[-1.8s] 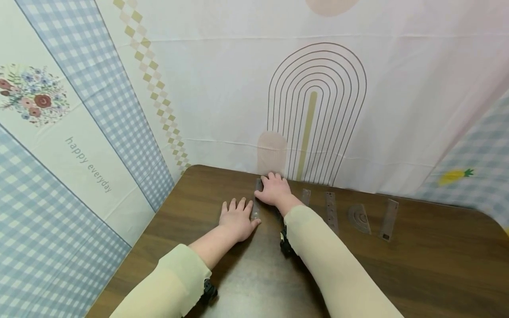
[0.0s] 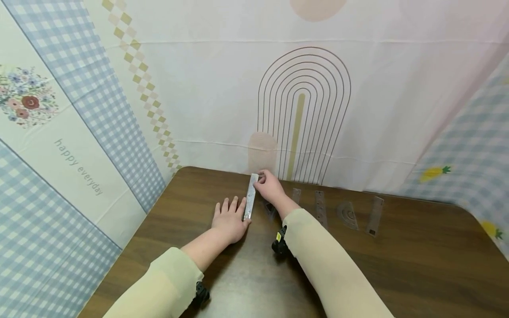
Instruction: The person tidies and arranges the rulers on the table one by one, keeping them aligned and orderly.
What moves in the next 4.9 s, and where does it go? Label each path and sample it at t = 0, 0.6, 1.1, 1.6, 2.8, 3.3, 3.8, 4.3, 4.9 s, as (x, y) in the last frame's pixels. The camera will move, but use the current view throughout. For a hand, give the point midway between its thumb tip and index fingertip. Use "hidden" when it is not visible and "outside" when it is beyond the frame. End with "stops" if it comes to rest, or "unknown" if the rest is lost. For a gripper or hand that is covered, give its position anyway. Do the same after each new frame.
clear plastic straight ruler: (251, 197) (250, 197) (254, 198) (257, 201) (262, 238) (262, 249) (262, 260) (263, 264) (263, 265)
right hand: (258, 178) (257, 176) (260, 176) (265, 179) (268, 209) (268, 218) (268, 228) (269, 231) (267, 234)

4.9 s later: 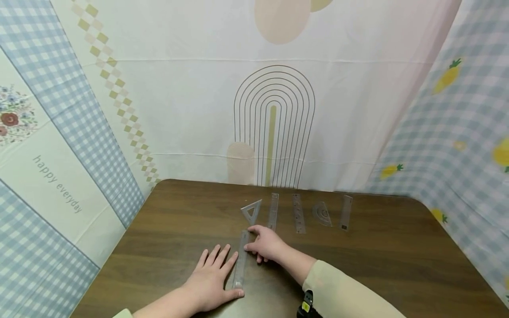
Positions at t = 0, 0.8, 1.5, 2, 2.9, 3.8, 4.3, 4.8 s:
right hand: (247, 238) (247, 238) (248, 236) (252, 234) (266, 230) (279, 221) (281, 215) (284, 207)

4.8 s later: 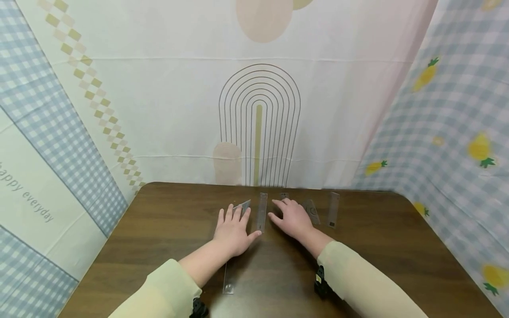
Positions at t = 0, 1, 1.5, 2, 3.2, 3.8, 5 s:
right hand: (272, 207) (266, 200) (263, 197) (263, 196) (265, 195) (271, 191) (271, 190)

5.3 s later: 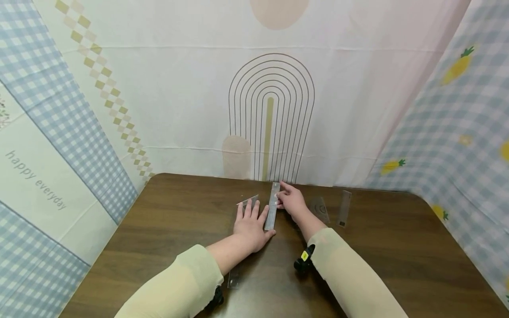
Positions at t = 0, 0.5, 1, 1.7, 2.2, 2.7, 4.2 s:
clear plastic straight ruler: (272, 207) (273, 210) (270, 216) (266, 232) (265, 244) (258, 255) (252, 268)
right hand: (280, 186) (280, 189) (277, 194) (273, 207) (271, 215) (266, 223) (259, 235)

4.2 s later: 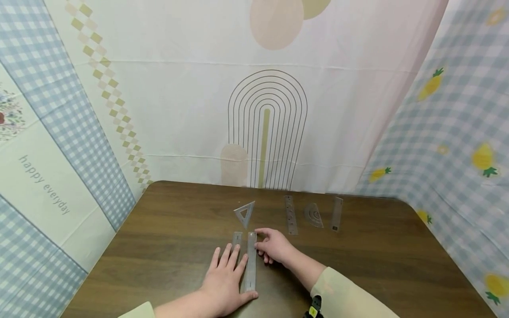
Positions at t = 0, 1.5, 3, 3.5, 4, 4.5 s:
clear plastic straight ruler: (251, 261) (252, 258) (257, 276) stops
right hand: (256, 238) (255, 241) (265, 233) (274, 228) (283, 224) (289, 218)

